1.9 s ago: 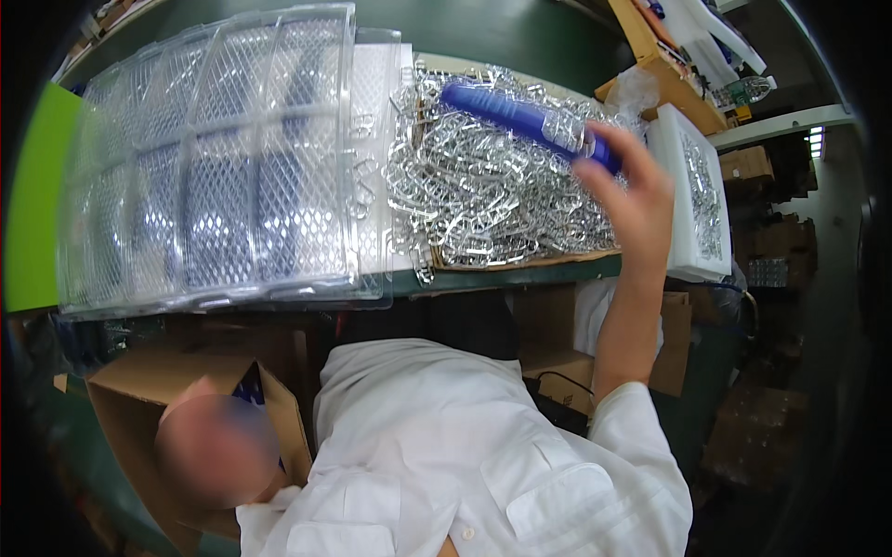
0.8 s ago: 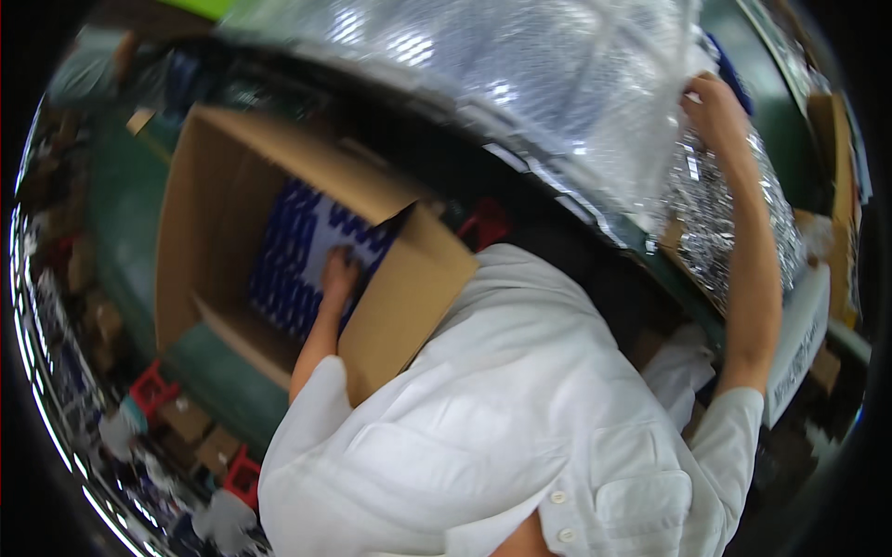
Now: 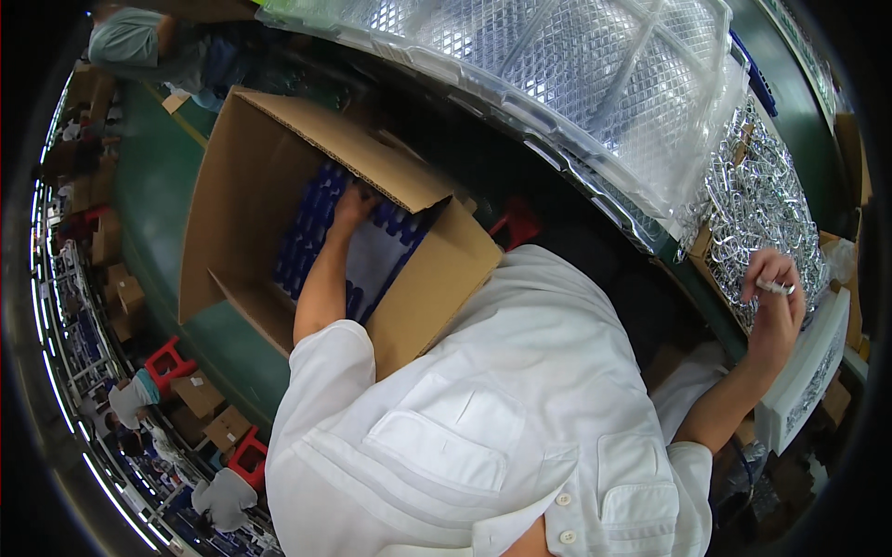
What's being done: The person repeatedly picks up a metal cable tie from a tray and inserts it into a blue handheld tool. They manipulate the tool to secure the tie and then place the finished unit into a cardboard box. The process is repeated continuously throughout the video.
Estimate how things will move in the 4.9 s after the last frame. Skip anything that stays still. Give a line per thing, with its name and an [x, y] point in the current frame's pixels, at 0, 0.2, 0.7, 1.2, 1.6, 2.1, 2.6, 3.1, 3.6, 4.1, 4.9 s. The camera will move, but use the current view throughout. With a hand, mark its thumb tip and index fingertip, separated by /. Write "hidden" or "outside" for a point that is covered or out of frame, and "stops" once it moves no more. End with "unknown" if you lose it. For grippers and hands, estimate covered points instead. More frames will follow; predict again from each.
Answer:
blue plastic tool housing: hidden hidden hidden hidden hidden [333, 226] [568, 263] [619, 301] [622, 297] [617, 280] [614, 317]
silver oval insert: [774, 287] [734, 330] [674, 311] [679, 320] [667, 315] [675, 312] [702, 330] [684, 334] [672, 317] [663, 303] [677, 342]
left hand: [378, 196]/[369, 181] [378, 197]/[369, 182] [384, 190]/[373, 179] [351, 241]/[347, 230] [365, 232]/[372, 218] [331, 230]/[348, 239] [604, 311]/[617, 283] [639, 342]/[663, 324] [643, 334]/[658, 316] [653, 305]/[636, 319] [631, 348]/[683, 306]
right hand: [770, 280]/[763, 277] [741, 330]/[722, 332] [673, 319]/[674, 296] [682, 315]/[689, 300] [675, 309]/[682, 296] [693, 306]/[697, 292] [715, 333]/[730, 322] [698, 334]/[712, 338] [694, 314]/[716, 311] [675, 306]/[691, 293] [666, 372]/[709, 331]

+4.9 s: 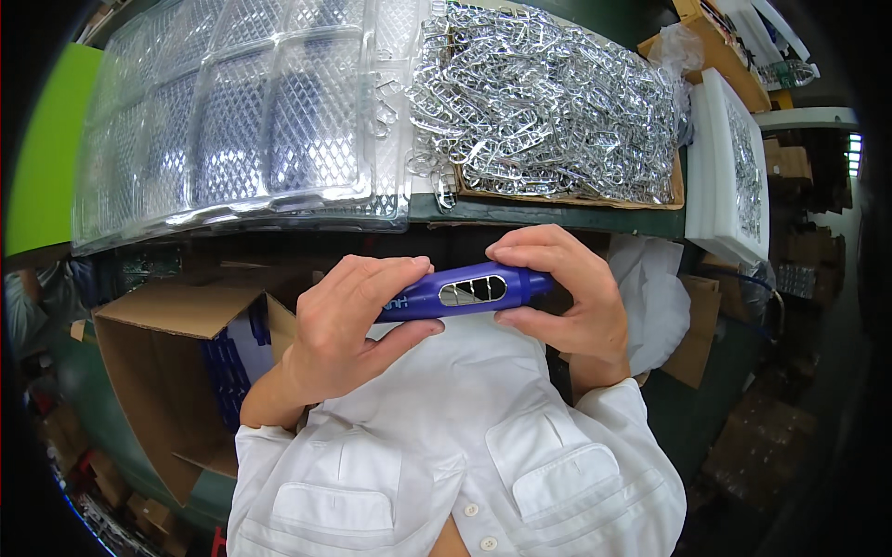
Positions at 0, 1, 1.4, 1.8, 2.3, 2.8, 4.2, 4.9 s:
blue plastic tool housing: [453, 292] outside outside outside outside outside hidden hidden
silver oval insert: hidden hidden hidden hidden hidden [494, 138] [449, 278] [444, 273]
left hand: [433, 327]/[426, 262] [230, 372]/[221, 365] [272, 332]/[255, 327] [276, 333]/[256, 325] [269, 346]/[247, 339] [251, 347]/[251, 325] [408, 297]/[449, 270] [438, 291]/[445, 266]
right hand: [501, 319]/[500, 254] outside [419, 92]/[417, 81] [428, 76]/[424, 66] [444, 28]/[438, 17] [500, 134]/[476, 92] [477, 256]/[495, 253] [461, 261]/[469, 222]

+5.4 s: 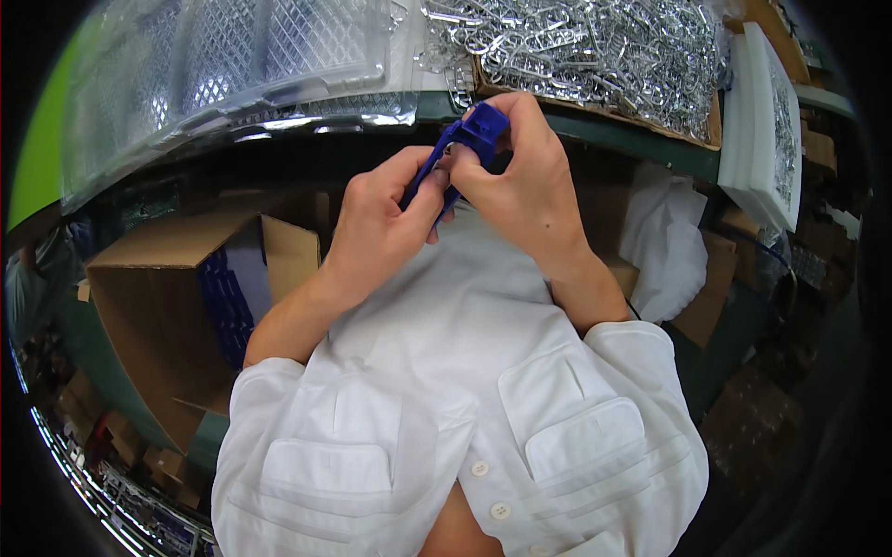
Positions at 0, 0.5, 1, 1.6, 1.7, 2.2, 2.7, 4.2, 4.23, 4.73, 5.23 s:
blue plastic tool housing: [443, 167] [452, 203] [433, 193] outside outside outside outside hidden hidden hidden hidden
blue plastic tool housing: hidden hidden hidden hidden hidden hidden hidden [229, 279] [223, 283] [265, 239] [457, 192]
silver oval insert: [446, 159] [474, 200] [459, 185] hidden hidden hidden hidden hidden hidden hidden hidden
silver oval insert: hidden hidden hidden hidden hidden hidden [468, 80] [472, 138] [476, 139] [558, 173] [470, 188]
left hand: [447, 180]/[455, 164] [436, 240]/[428, 154] [413, 240]/[387, 149] [234, 286]/[225, 279] [255, 282]/[241, 274] [281, 271]/[264, 262] [285, 252]/[261, 240] [238, 282]/[231, 269] [233, 284]/[223, 272] [213, 241]/[276, 207] [434, 233]/[466, 172]
right hand: [460, 147]/[481, 119] [517, 247]/[516, 151] [512, 203]/[509, 127] outside outside [491, 107]/[480, 85] [467, 103]/[478, 87] [497, 141]/[481, 127] [500, 143]/[484, 127] [577, 161]/[601, 137] [514, 177]/[529, 162]

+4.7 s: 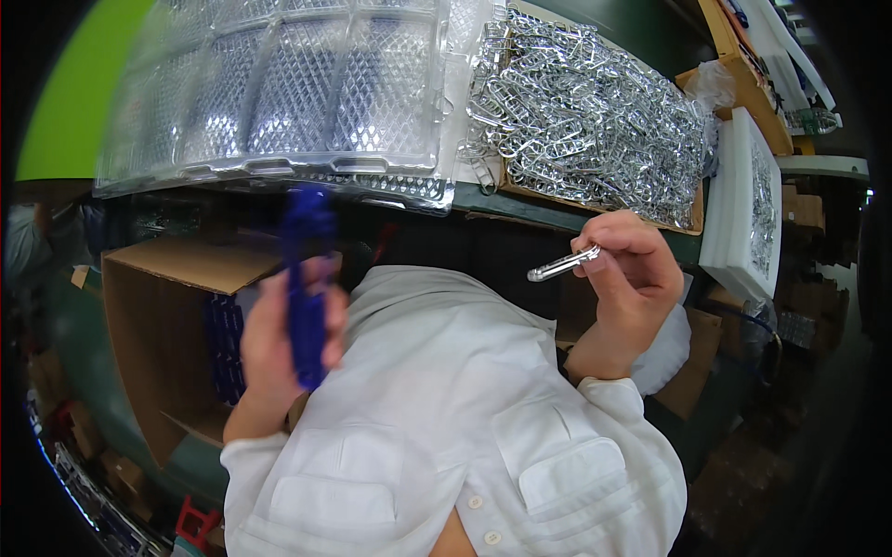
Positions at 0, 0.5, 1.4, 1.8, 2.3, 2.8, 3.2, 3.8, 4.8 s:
blue plastic tool housing: [308, 285] [478, 271] [485, 255] [481, 247] [492, 269] [486, 300] [639, 78] outside outside
silver oval insert: [563, 263] [498, 270] [488, 257] [486, 246] [498, 270] [513, 304] [674, 96] hidden hidden
left hand: [265, 277]/[325, 260] [460, 303]/[488, 256] [475, 279]/[484, 261] [480, 264]/[485, 259] [467, 303]/[484, 251] [457, 332]/[477, 275] [312, 276]/[274, 222] [245, 351]/[239, 340] [295, 299]/[284, 289]
right hand: [577, 254]/[596, 238] [530, 265]/[543, 255] [507, 245]/[537, 205] [496, 243]/[510, 217] [525, 281]/[533, 229] [532, 329]/[547, 271] [670, 131]/[691, 95] [549, 3]/outside [512, 199]/[521, 198]

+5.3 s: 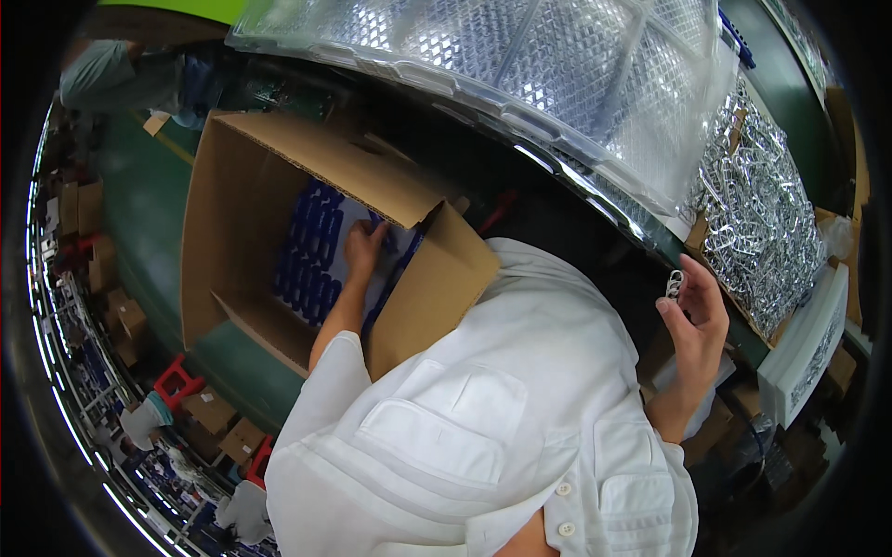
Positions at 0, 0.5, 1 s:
silver oval insert: [675, 285] [666, 298] [732, 338]
left hand: [383, 224]/[370, 224] [352, 216]/[364, 198] [327, 291]/[326, 229]
right hand: [663, 300]/[679, 267] [673, 296]/[666, 282] [738, 334]/[746, 321]

